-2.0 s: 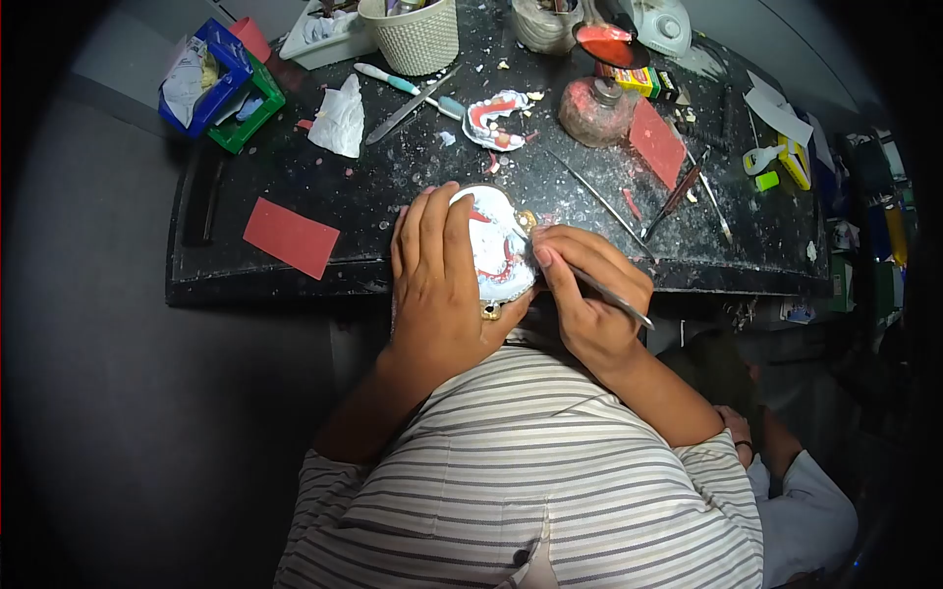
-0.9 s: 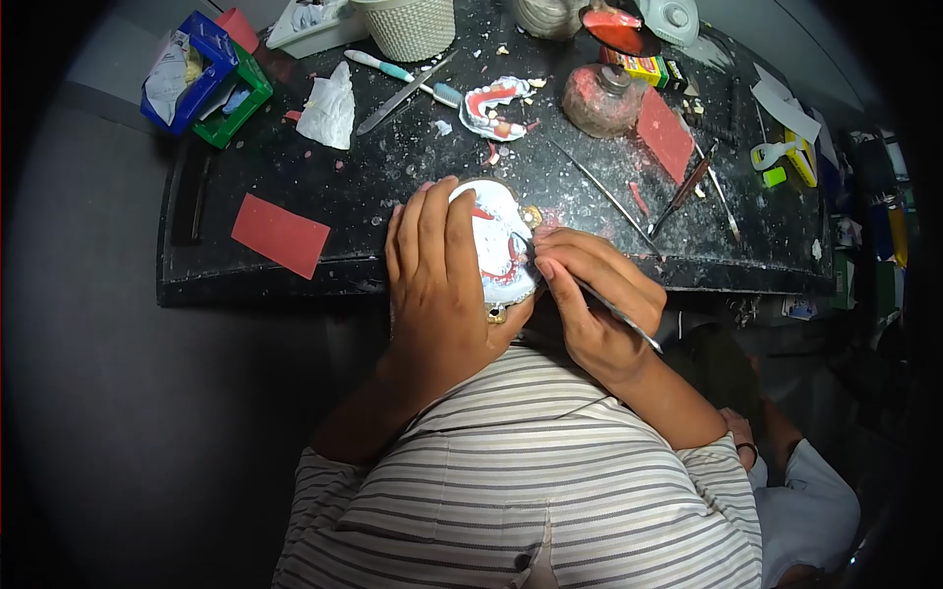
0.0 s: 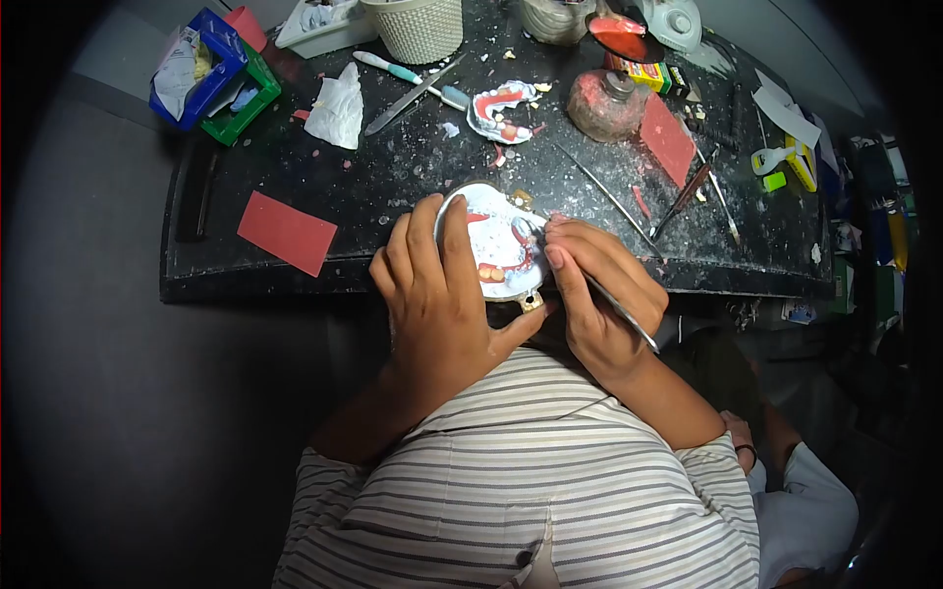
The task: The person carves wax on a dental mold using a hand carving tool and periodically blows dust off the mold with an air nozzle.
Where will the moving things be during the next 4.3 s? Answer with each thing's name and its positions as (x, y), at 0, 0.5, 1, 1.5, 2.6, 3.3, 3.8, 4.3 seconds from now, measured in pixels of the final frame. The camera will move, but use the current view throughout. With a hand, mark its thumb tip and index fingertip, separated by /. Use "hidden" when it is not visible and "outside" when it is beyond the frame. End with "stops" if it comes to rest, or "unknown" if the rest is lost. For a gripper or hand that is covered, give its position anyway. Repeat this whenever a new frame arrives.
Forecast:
white plaster dental mold in brass flask: (495, 243) (491, 246) (495, 248) (493, 246) (490, 248) (464, 242) (456, 243) (452, 238)
metal carving scalpel: (598, 290) (608, 308) (602, 330) (596, 333) (609, 312) (615, 263) (557, 189) (498, 241)
left hand: (529, 307)/(463, 202) (491, 308)/(478, 190) (474, 307)/(494, 190) (470, 302)/(493, 188) (465, 295)/(500, 189) (442, 259)/(425, 191) (473, 283)/(422, 190) (470, 283)/(408, 186)
right hand: (553, 252)/(557, 237) (544, 300)/(550, 266) (535, 306)/(538, 280) (531, 289)/(537, 268) (541, 278)/(554, 255) (556, 252)/(568, 220) (550, 240)/(551, 140) (491, 243)/(473, 227)

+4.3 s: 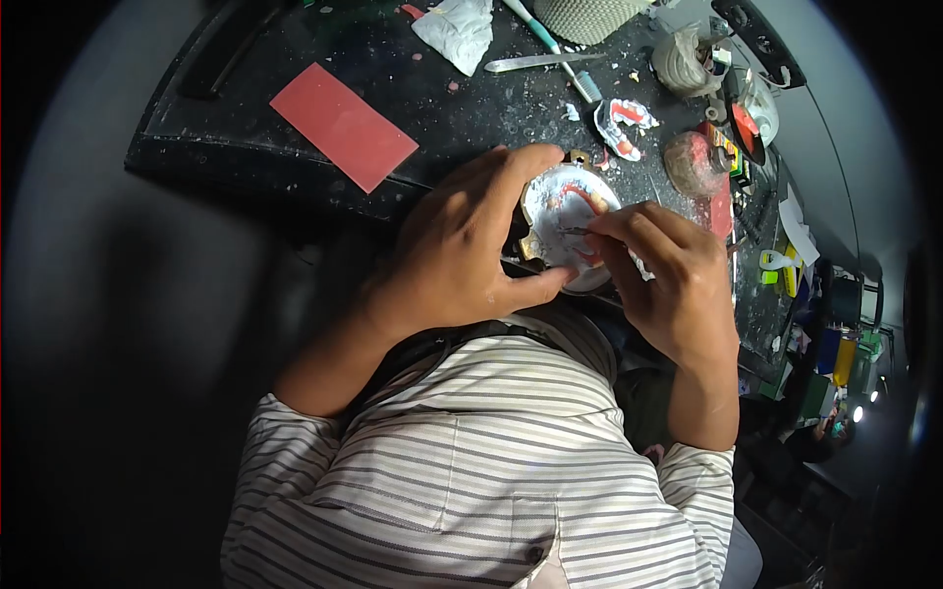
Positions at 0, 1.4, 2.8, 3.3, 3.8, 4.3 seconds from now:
metal carving scalpel: (616, 246) (568, 225) hidden hidden (634, 239) (618, 259)
left hand: (553, 270)/(553, 150) (556, 270)/(551, 148) (554, 272)/(558, 156) (557, 274)/(556, 156) (561, 274)/(554, 158) (569, 317)/(561, 165)
right hand: (603, 244)/(600, 223) (580, 262)/(578, 228) (583, 242)/(586, 209) (602, 240)/(584, 218) (602, 227)/(606, 216) (610, 262)/(624, 257)

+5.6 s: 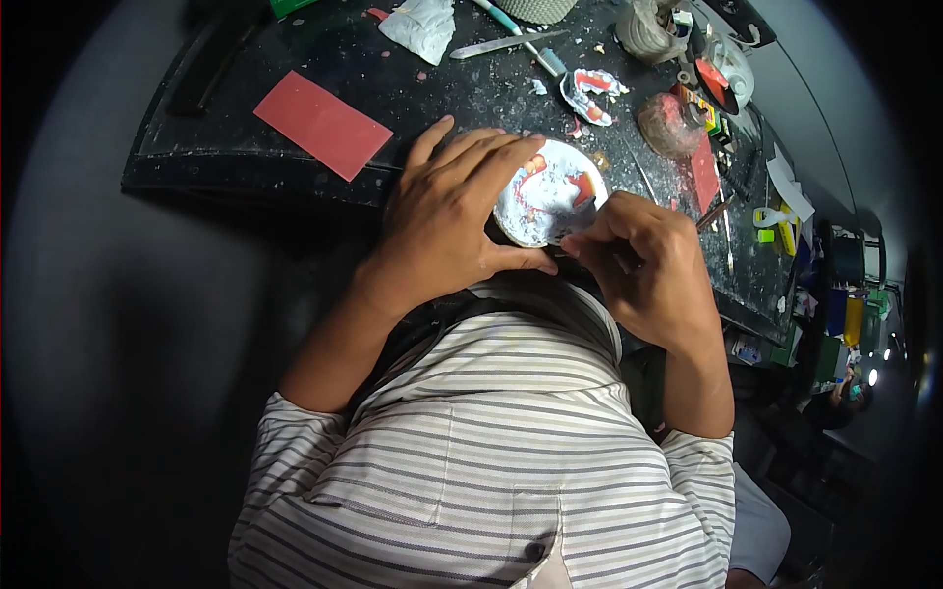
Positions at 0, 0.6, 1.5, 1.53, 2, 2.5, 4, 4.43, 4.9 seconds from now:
metal carving scalpel: (572, 240) (564, 231) (609, 232) (610, 232) (652, 232) (690, 232) (667, 218) stops
left hand: (548, 266)/(539, 141) (552, 268)/(538, 142) (540, 266)/(548, 144) (540, 266)/(548, 144) (538, 268)/(551, 143) (547, 270)/(537, 147) (504, 222)/(559, 148) (515, 207)/(558, 146) (532, 264)/(572, 161)
right hand: (578, 244)/(603, 248) (579, 237)/(597, 238) (576, 229)/(602, 222) (579, 229)/(602, 224) (582, 248)/(586, 239) (675, 212)/(680, 203) (677, 227)/(679, 219) (673, 230)/(675, 222) (671, 234)/(675, 225)

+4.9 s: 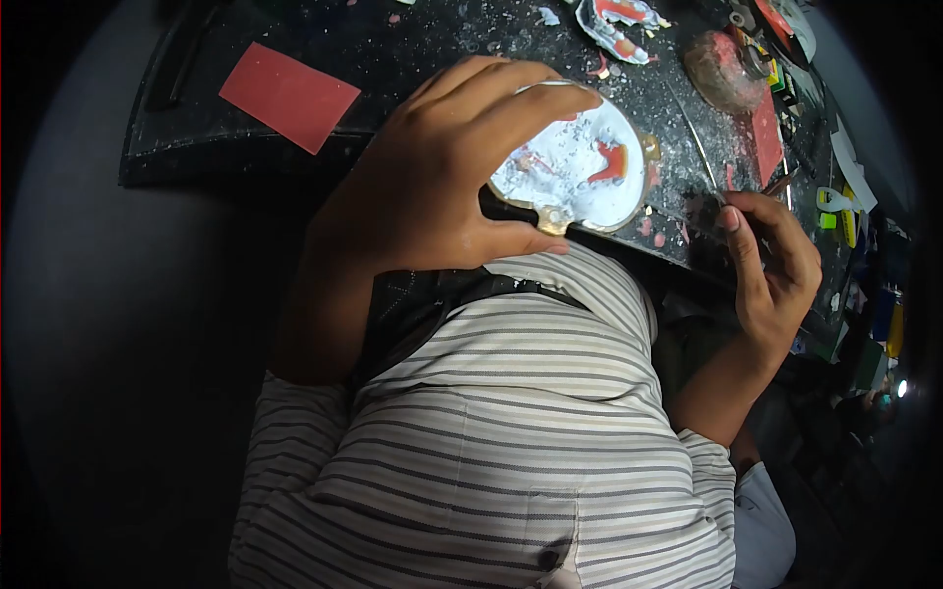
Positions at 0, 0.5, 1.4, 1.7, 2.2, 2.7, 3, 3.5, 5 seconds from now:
white plaster dental mold in brass flask: (569, 161) (569, 163) (566, 160) (557, 156) (553, 152) (570, 156) (560, 158) (576, 174) (583, 175)
metal carving scalpel: (716, 199) (724, 200) (717, 214) hidden hidden hidden (709, 202) (649, 196) (628, 196)
left hand: (541, 241)/(590, 109) (569, 245)/(555, 92) (540, 240)/(545, 109) (529, 224)/(540, 104) (545, 207)/(553, 72) (557, 229)/(560, 82) (516, 236)/(544, 81) (604, 261)/(623, 106) (595, 240)/(624, 107)
right hand: (725, 213)/(730, 201) (731, 211)/(736, 200) (729, 228)/(731, 217) (741, 271)/(749, 257) (754, 322)/(778, 317) (730, 257)/(744, 234) (714, 215)/(727, 214) (671, 212)/(698, 220) (665, 235)/(679, 216)

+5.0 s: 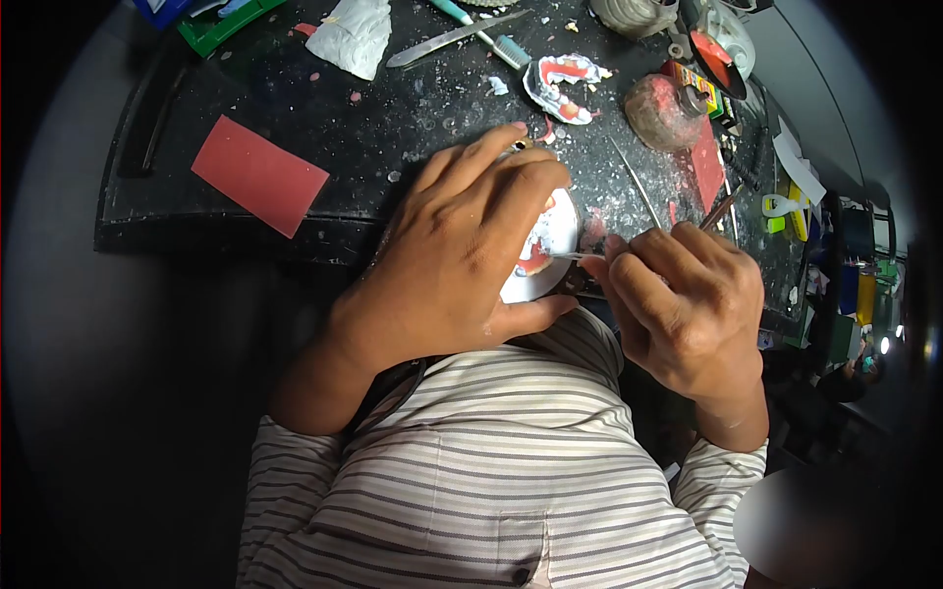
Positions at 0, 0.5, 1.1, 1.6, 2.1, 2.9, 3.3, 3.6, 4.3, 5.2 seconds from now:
white plaster dental mold in brass flask: (536, 243) (536, 241) (537, 242) (532, 239) (499, 217) (494, 222) (496, 220) (499, 219) (510, 221) (479, 184)
metal carving scalpel: (578, 256) (567, 244) (569, 250) (571, 240) (579, 263) (507, 229) (494, 239) hidden hidden hidden
left hand: (552, 297)/(570, 179) (548, 296)/(570, 167) (550, 299)/(571, 171) (550, 296)/(564, 167) (470, 307)/(496, 175) (508, 293)/(507, 156) (516, 294)/(501, 156) (515, 293)/(499, 158) (477, 229)/(496, 134) (422, 152)/(444, 113)
right hand: (614, 285)/(625, 269) (594, 259)/(617, 257) (601, 260)/(621, 253) (587, 257)/(617, 263) (596, 272)/(626, 268) (524, 243)/(550, 246) (530, 249)/(551, 254) (527, 263)/(556, 271) (635, 298)/(656, 296) (700, 343)/(726, 344)

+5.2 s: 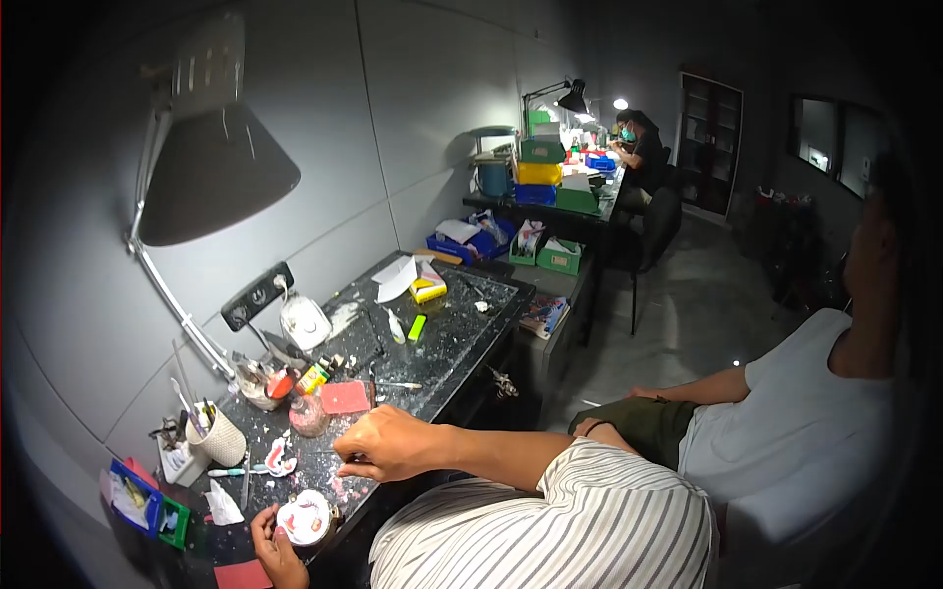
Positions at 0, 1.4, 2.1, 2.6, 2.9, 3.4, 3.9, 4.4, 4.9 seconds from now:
left hand: (276, 526)/(268, 508) (330, 516)/(280, 491) (344, 528)/(277, 498) (340, 515)/(277, 497) (341, 519)/(278, 498) (340, 516)/(272, 491) (341, 513)/(284, 487) (324, 507)/(283, 499) (323, 505)/(283, 501)
right hand: (343, 473)/(358, 455) (333, 499)/(339, 491) (320, 494)/(334, 491) (329, 500)/(328, 494) (324, 499)/(322, 490) (324, 496)/(330, 488) (330, 498)/(331, 489) stops

